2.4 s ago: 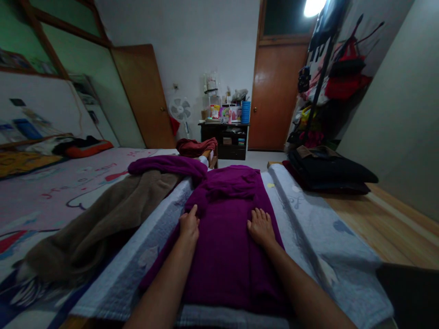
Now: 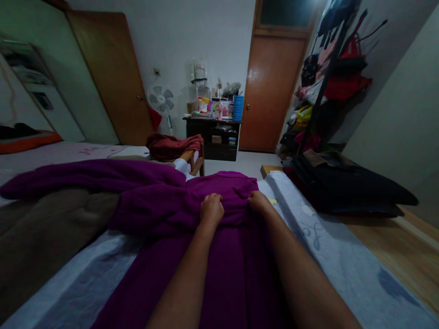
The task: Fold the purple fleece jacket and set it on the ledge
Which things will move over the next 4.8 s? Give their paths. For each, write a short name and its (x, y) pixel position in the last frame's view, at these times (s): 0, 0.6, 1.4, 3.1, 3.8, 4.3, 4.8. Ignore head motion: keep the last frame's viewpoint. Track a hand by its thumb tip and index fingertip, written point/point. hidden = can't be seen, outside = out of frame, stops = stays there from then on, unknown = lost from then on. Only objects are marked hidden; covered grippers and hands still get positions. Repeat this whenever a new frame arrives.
purple fleece jacket: (216, 242) (217, 236) (218, 236) (219, 236) (222, 238) (218, 246) (207, 265)
left hand: (219, 204)/(223, 201) (211, 199)/(212, 193) (207, 200)/(205, 195) (226, 207)/(225, 197) (235, 215)/(226, 199) (229, 214)/(229, 207) (183, 229)/(185, 210)
right hand: (246, 196)/(246, 196) (247, 186)/(246, 178) (244, 191)/(245, 180) (246, 188)/(247, 186) (243, 205)/(241, 197) (251, 222)/(247, 214) (248, 237)/(244, 221)

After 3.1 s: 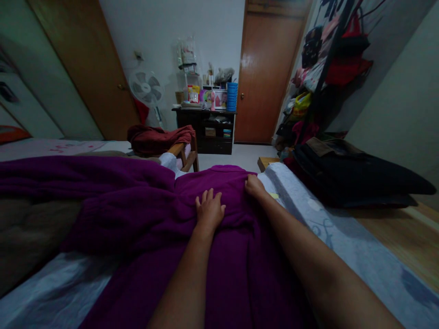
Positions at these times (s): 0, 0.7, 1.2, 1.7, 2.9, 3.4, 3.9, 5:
purple fleece jacket: (216, 239) (220, 241) (216, 253) (202, 282) outside outside outside outside
left hand: (223, 206)/(221, 195) (234, 215)/(223, 197) (226, 214)/(227, 207) (168, 241)/(171, 217) outside outside outside/(205, 285) unknown
right hand: (245, 182)/(246, 181) (242, 202)/(239, 193) (253, 222)/(247, 214) (250, 241)/(244, 222) (261, 255)/(250, 262) outside/(278, 317) outside outside

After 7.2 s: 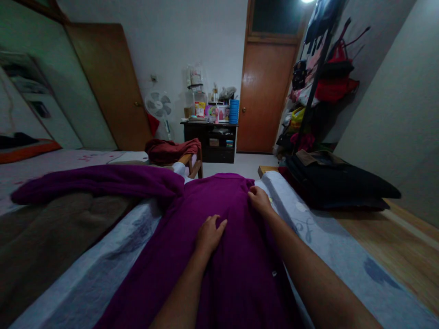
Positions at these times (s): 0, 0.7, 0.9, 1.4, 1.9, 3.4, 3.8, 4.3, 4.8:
left hand: (225, 220)/(221, 218) (218, 224)/(220, 214) (216, 223)/(221, 212) (242, 239)/(240, 217) stops
right hand: (249, 193)/(247, 192) (244, 184)/(242, 182) (242, 185)/(241, 182) (240, 185)/(244, 181) (247, 184)/(245, 185) (251, 182)/(251, 182) (249, 179)/(251, 182) (245, 180)/(246, 187) (248, 187)/(249, 186)

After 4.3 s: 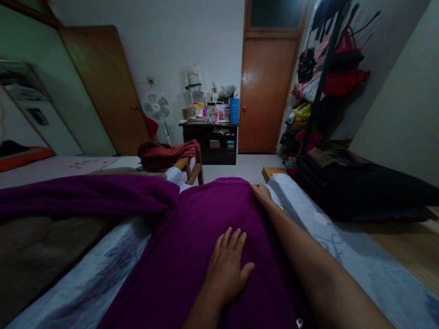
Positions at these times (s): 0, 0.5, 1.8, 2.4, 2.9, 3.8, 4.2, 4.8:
purple fleece jacket: (211, 245) (212, 245) (214, 255) (217, 270) (214, 297) outside outside outside
right hand: (251, 186)/(251, 193) (254, 194)/(255, 192) (239, 219)/(242, 209) (253, 263)/(251, 235) outside outside outside outside

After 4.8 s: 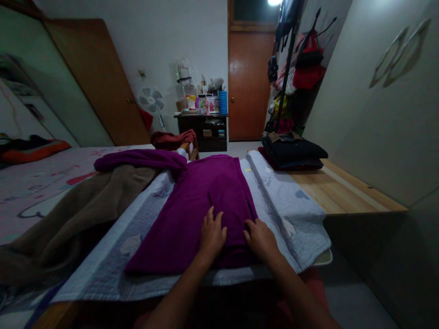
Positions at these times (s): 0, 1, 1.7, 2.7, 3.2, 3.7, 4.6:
left hand: (224, 227)/(223, 214) (226, 200)/(223, 193) (234, 231)/(229, 214) (232, 240)/(236, 236) (206, 212)/(207, 206) (204, 219)/(204, 208) (171, 161)/(164, 158)
right hand: (246, 230)/(245, 224) (237, 223)/(235, 211) (238, 232)/(236, 217) (227, 212)/(226, 203) (226, 212)/(227, 203) (221, 192)/(225, 189) (218, 194)/(221, 187)

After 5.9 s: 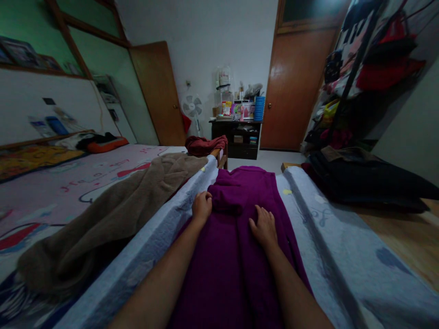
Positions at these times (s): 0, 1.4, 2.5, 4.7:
purple fleece jacket: (235, 228) (233, 232) (236, 241) (257, 244)
left hand: (209, 200)/(212, 198) (214, 245)/(217, 226) unknown
right hand: (252, 219)/(255, 206) (277, 206)/(276, 208) (298, 214)/(309, 210) unknown

